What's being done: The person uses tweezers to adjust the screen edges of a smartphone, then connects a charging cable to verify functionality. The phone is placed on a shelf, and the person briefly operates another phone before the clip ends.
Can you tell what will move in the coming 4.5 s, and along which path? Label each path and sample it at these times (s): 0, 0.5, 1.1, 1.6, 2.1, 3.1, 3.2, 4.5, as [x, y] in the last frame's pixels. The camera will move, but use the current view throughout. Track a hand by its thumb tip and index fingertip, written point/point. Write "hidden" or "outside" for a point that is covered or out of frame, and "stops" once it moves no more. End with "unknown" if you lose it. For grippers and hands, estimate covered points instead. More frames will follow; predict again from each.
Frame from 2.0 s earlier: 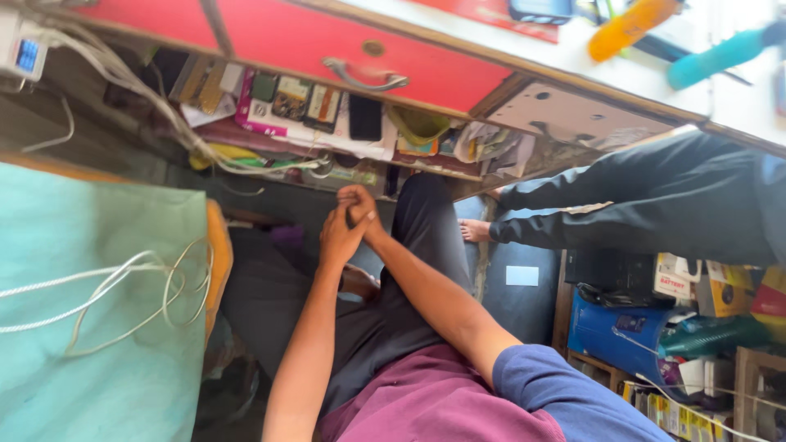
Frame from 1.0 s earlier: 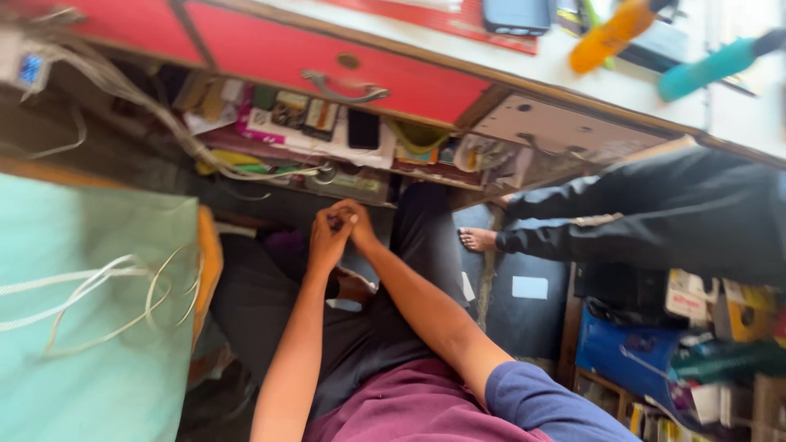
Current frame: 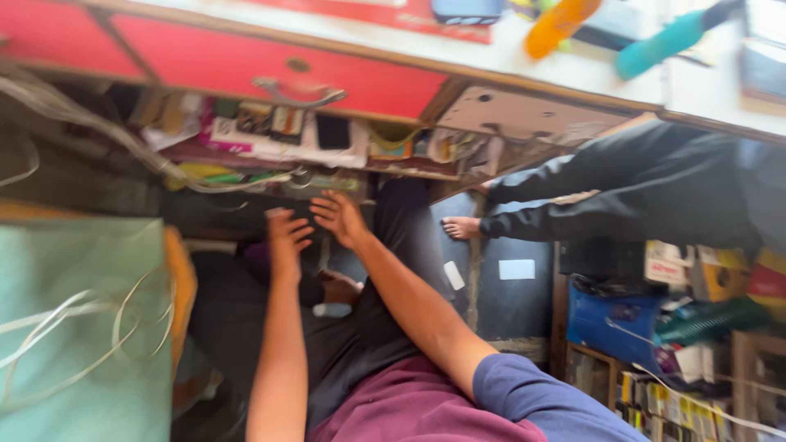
left hand: [276, 216]/[290, 211] [222, 224]/[262, 203] [224, 223]/[264, 204] [225, 222]/[265, 203] [225, 218]/[266, 201] [230, 214]/[270, 199] [229, 216]/[269, 200] [250, 217]/[275, 208]
right hand: [331, 190]/[320, 190] [365, 180]/[339, 182] [365, 180]/[340, 183] [363, 182]/[338, 184] [363, 180]/[339, 183] [366, 180]/[342, 182] [366, 180]/[342, 182] [337, 206]/[325, 211]

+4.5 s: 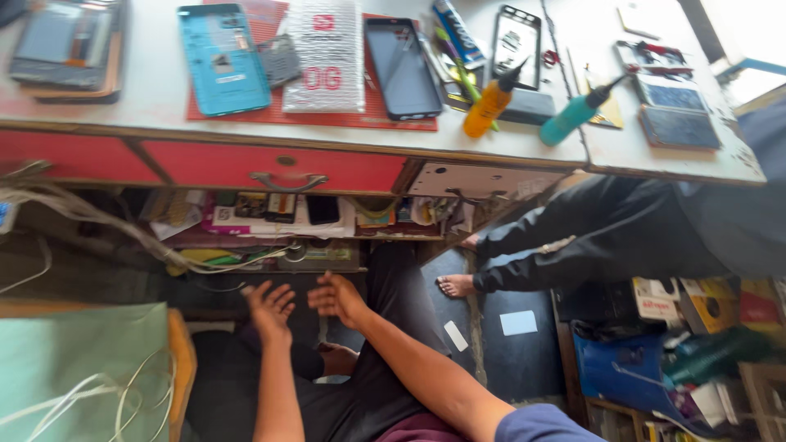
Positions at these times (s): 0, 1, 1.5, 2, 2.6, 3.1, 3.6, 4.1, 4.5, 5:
black smartphone in a grey case: [323, 207] [323, 207] [323, 207] [323, 207] [324, 207] [366, 323] [412, 297] [413, 289] stops
left hand: [248, 288]/[271, 278] [354, 399]/[343, 394] [266, 406]/[229, 390] [240, 395]/[182, 409] [239, 392]/[179, 404] [337, 341]/[341, 329] [330, 363]/[339, 356] [326, 358]/[340, 353] [332, 361]/[344, 357] [340, 368]/[352, 365]
right hand: [329, 272]/[318, 278] [341, 334]/[340, 322] [363, 327]/[388, 289] [303, 217]/[335, 197] [319, 214]/[317, 215] [413, 326]/[348, 341] [486, 347]/[408, 321] [447, 424]/[450, 331] [429, 421]/[467, 338] [445, 419]/[474, 345]

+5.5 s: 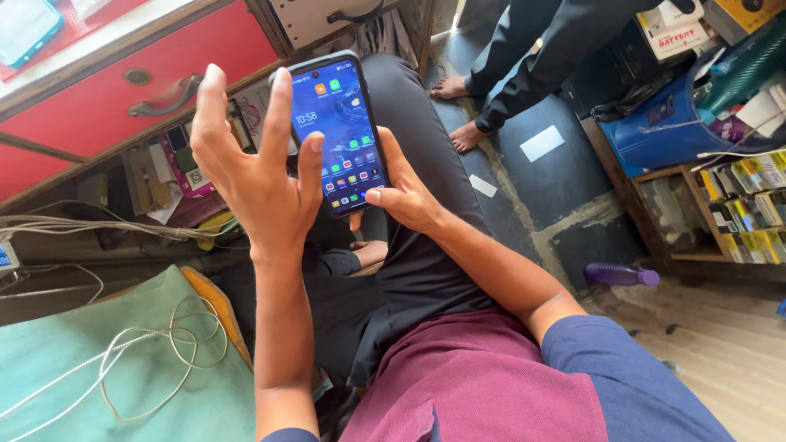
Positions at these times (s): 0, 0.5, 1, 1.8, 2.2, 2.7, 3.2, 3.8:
black smartphone in a grey case: [338, 134] [332, 139] [342, 128] [358, 139] [355, 151] [334, 175] [333, 177] [356, 164]
left hand: [314, 134]/[280, 90] [300, 196]/[282, 161] [317, 186]/[315, 183] [371, 187]/[373, 191] [355, 194]/[359, 200] [350, 104]/[321, 88] [342, 175]/[351, 184] [365, 198]/[366, 203]
right hand: [368, 193]/[354, 133] [363, 199]/[352, 137] [370, 195]/[370, 116] [400, 203]/[382, 136] [398, 206]/[377, 150] [370, 222]/[352, 174] [387, 204]/[351, 159] [408, 134]/[354, 135]

